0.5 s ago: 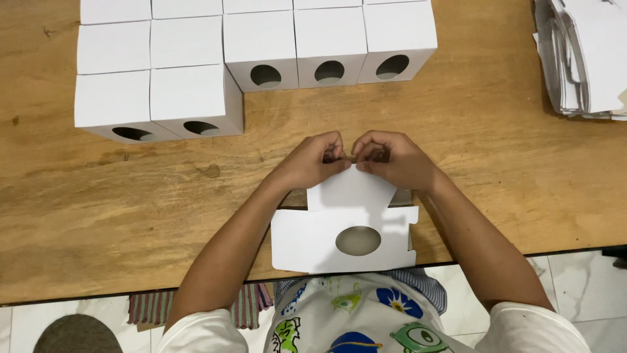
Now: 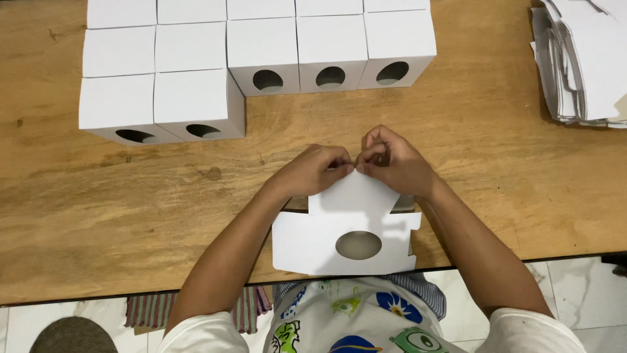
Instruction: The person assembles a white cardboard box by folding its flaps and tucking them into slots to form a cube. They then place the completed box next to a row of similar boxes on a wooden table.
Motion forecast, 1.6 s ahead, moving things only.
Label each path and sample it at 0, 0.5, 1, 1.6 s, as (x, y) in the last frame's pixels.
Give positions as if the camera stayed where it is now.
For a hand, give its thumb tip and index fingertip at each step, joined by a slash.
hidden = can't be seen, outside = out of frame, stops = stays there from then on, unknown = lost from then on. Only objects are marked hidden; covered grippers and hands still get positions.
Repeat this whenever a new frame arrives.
white cardboard box blank with oval window: (350, 227) (351, 229) (371, 190) (367, 158)
left hand: (349, 171)/(346, 171) (352, 171)/(350, 182) (305, 112)/(330, 121) (314, 156)/(331, 123)
right hand: (359, 169)/(362, 148) (359, 171)/(367, 147) (399, 136)/(396, 127) (410, 132)/(404, 119)

